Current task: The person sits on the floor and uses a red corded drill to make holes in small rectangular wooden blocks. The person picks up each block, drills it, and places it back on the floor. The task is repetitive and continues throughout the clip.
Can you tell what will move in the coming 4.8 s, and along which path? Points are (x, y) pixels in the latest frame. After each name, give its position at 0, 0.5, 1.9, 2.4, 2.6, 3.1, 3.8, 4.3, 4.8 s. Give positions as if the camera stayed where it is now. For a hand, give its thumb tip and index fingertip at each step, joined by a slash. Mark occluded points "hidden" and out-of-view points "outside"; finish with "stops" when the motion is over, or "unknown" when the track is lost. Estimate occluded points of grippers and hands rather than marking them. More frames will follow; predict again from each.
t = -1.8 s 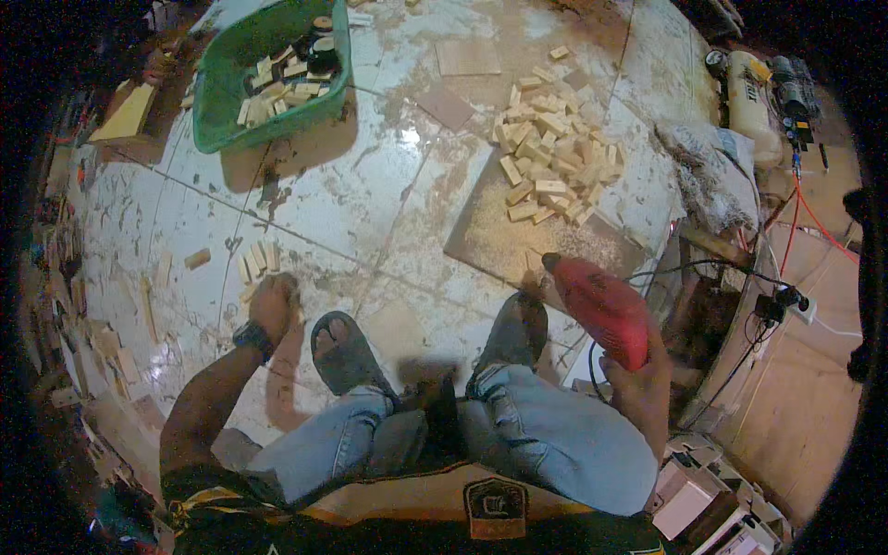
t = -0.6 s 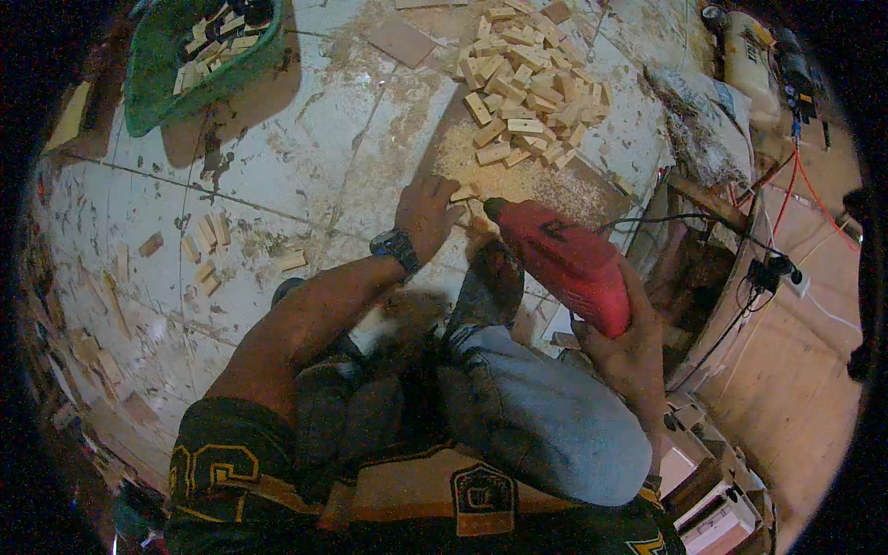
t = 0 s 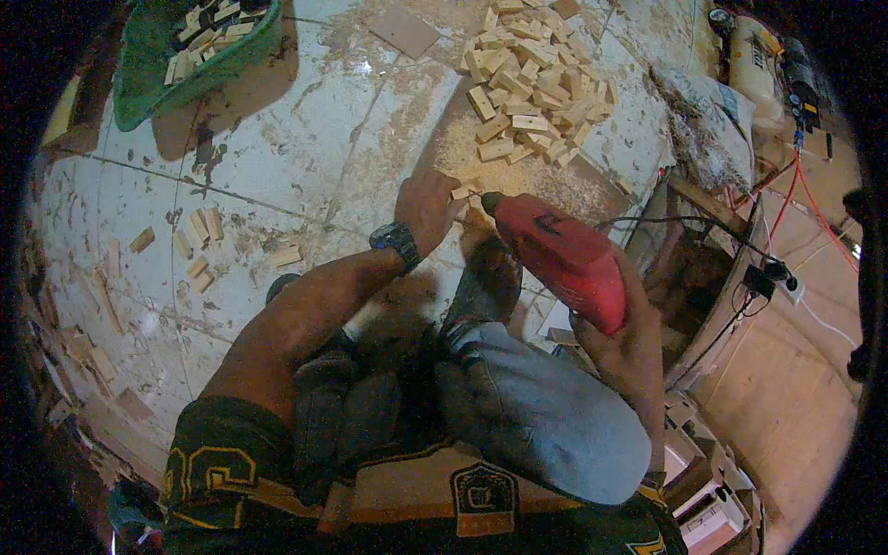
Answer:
red corded drill: (558, 255) (541, 246) (564, 254) (566, 245) (557, 239) (549, 238) (567, 247) (606, 270) (584, 262)
small wooden block: (465, 190) (466, 191) (466, 189) (465, 191) (467, 190) (469, 188) (468, 187) (529, 118) hidden
left hand: (461, 204)/(456, 186) (457, 205)/(455, 191) (461, 199)/(454, 193) (463, 201)/(453, 195) (462, 201)/(453, 195) (462, 200)/(453, 194) (461, 197)/(448, 194) (529, 141)/(512, 113) (268, 281)/(270, 256)
right hand: (582, 328)/(606, 248) (575, 310)/(587, 230) (588, 326)/(611, 251) (594, 307)/(612, 233) (590, 304)/(606, 226) (579, 299)/(594, 219) (594, 319)/(613, 237) (607, 330)/(640, 271) (589, 330)/(620, 269)

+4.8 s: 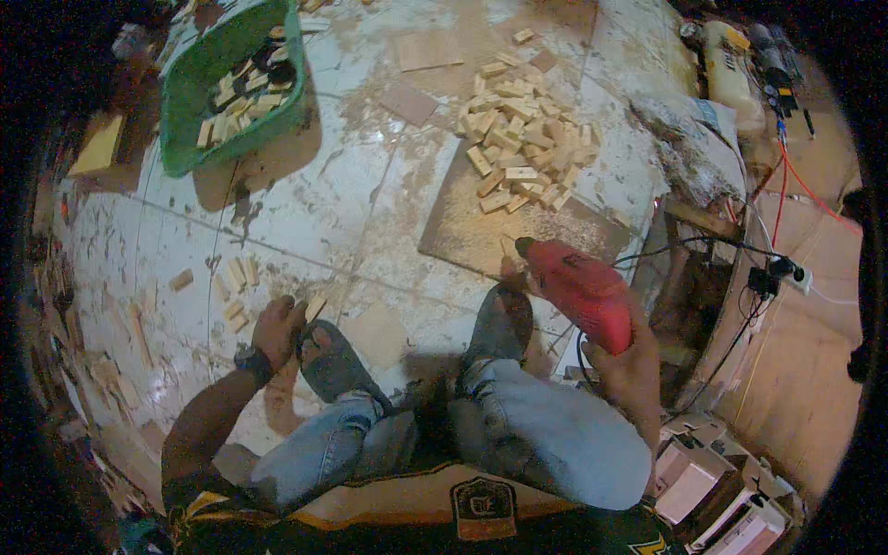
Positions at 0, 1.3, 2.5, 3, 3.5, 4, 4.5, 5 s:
red corded drill: (580, 289) (564, 289) (571, 287) (562, 290) (562, 284) (540, 274) (530, 279) (609, 305)
small wooden block: (315, 305) (480, 244) (480, 247) (477, 248) (475, 248) (477, 246) (471, 250) (520, 176)
left hand: (298, 328)/(301, 305) (474, 260)/(473, 241) (475, 263)/(471, 252) (474, 261)/(467, 252) (475, 260)/(468, 254) (474, 259)/(467, 252) (472, 257)/(464, 248) (519, 195)/(502, 180)
right hand: (591, 349)/(615, 290) (591, 350)/(606, 274) (597, 340)/(611, 269) (591, 344)/(602, 275) (588, 333)/(600, 268) (578, 323)/(572, 251) (565, 331)/(561, 255) (612, 363)/(639, 303)

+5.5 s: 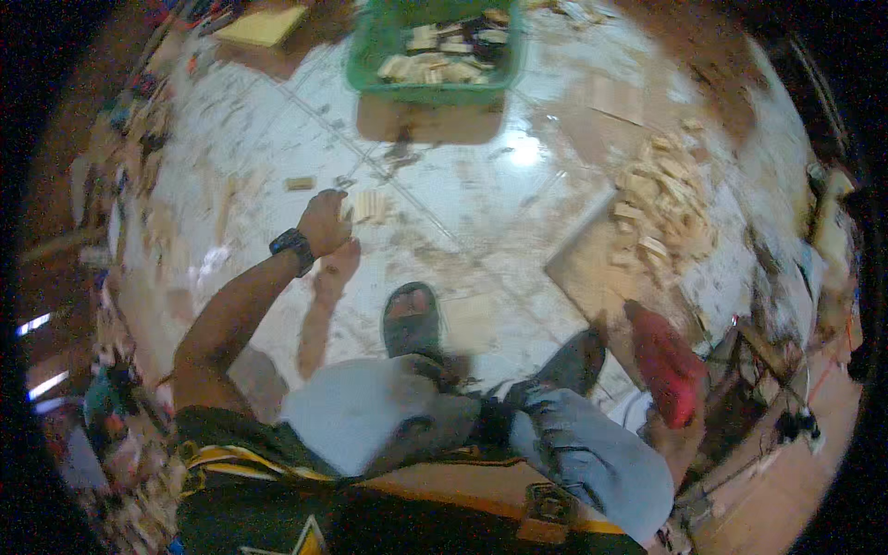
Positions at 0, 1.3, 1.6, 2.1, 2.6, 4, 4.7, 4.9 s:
red corded drill: (663, 361) (660, 371) (656, 367) (654, 365) (651, 359) (637, 320) (650, 362) (649, 363)
small wooden block: hidden (585, 291) (589, 285) (595, 274) stops
small wooden block: (369, 205) (590, 280) (591, 272) (591, 259) stops
left hand: (350, 220)/(347, 196) (575, 308)/(593, 261) (586, 298)/(597, 260) (575, 307)/(577, 284) (576, 299)/(579, 286) (581, 292)/(587, 286) (578, 303)/(574, 295) (578, 304)/(574, 298)
right hand: (651, 416)/(685, 386) (649, 425)/(689, 382) (651, 422)/(688, 377) (649, 419)/(688, 372) (649, 408)/(683, 363) (646, 373)/(672, 314) (648, 416)/(687, 362) (647, 417)/(686, 364)

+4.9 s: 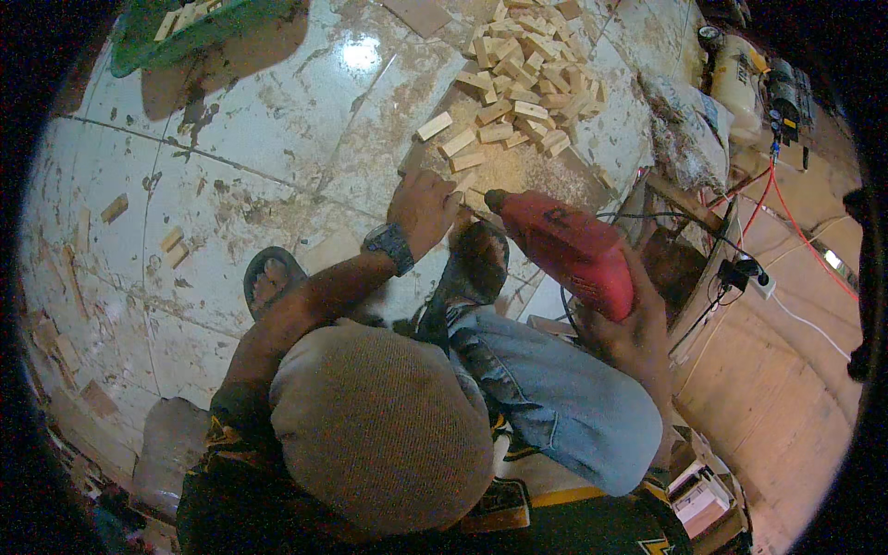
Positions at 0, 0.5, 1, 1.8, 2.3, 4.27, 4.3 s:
red corded drill: (568, 248) (570, 242) (566, 230) (566, 234) (595, 258) (566, 240) (566, 240)
small wooden block: (458, 142) (458, 142) (458, 142) (458, 142) (458, 142) (461, 167) (462, 167)
left hand: (457, 198)/(449, 192) (461, 201)/(452, 192) (455, 199)/(450, 193) (465, 208)/(452, 199) (459, 183)/(458, 191) (459, 189)/(450, 160) (459, 189)/(450, 160)
right hand: (586, 311)/(613, 240) (588, 304)/(613, 235) (593, 284)/(614, 211) (594, 297)/(615, 224) (602, 312)/(631, 260) (590, 301)/(609, 236) (589, 298)/(610, 231)

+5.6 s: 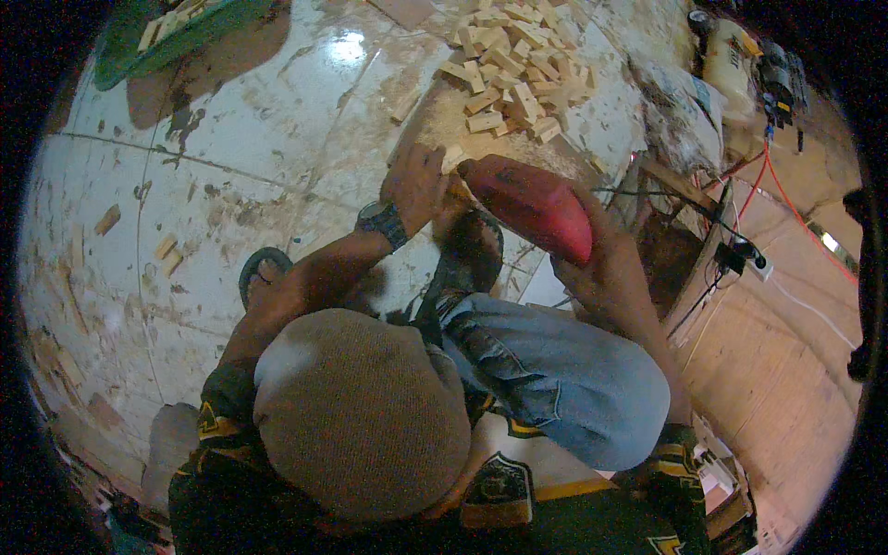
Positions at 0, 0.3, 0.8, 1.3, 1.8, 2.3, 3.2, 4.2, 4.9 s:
red corded drill: (531, 205) (543, 213) (555, 214) (551, 214) (548, 209) (536, 202) (584, 220) (565, 242) (560, 233)
small wooden block: hidden (460, 168) (456, 172) (456, 172) (456, 172) (456, 172) (456, 172) (455, 185) (459, 187)
left hand: (446, 179)/(440, 152) (451, 181)/(442, 155) (444, 174)/(435, 148) (440, 174)/(437, 160) (436, 172)/(436, 162) (438, 169)/(434, 163) (442, 175)/(441, 155) (454, 193)/(448, 184) (454, 196)/(449, 184)
right hand: (563, 262)/(572, 190) (579, 274)/(590, 193) (581, 281)/(602, 201) (581, 277)/(599, 198) (582, 270)/(595, 198) (579, 266)/(581, 183) (603, 284)/(635, 214) (590, 304)/(608, 235) (587, 291)/(606, 222)

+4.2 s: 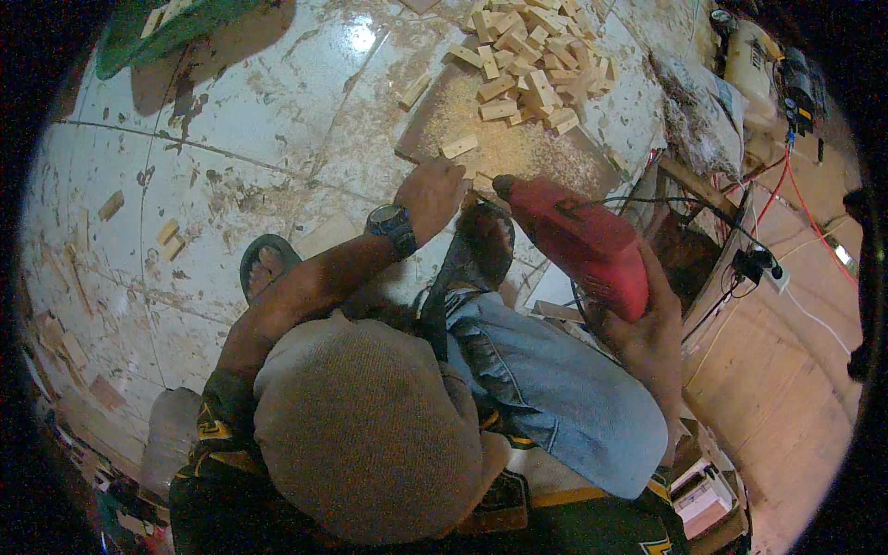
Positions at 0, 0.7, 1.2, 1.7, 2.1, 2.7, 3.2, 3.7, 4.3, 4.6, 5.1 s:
red corded drill: (579, 240) (574, 230) (563, 220) (551, 216) (624, 240) (583, 238) (574, 225) (567, 216) (557, 197) (536, 192) (568, 222)
small wooden block: (459, 146) (459, 146) (459, 146) (459, 146) (459, 146) (461, 156) (459, 159) (460, 155) (466, 155) (463, 160) (463, 167)
left hand: (464, 184)/(459, 174) (465, 186)/(461, 174) (466, 188)/(461, 174) (468, 190)/(460, 180) (489, 177)/(477, 167) (454, 172)/(454, 152) (451, 171)/(448, 159) (450, 171)/(448, 159) (460, 189)/(452, 163) (461, 187)/(450, 164) (457, 182)/(450, 172)
right hand: (602, 307)/(625, 235) (600, 293)/(623, 220) (599, 287)/(607, 203) (583, 281)/(596, 196) (635, 308)/(670, 239) (598, 310)/(626, 235) (593, 295)/(624, 217) (592, 277)/(618, 207) (597, 264)/(599, 171) (582, 257)/(582, 171) (599, 290)/(622, 207)

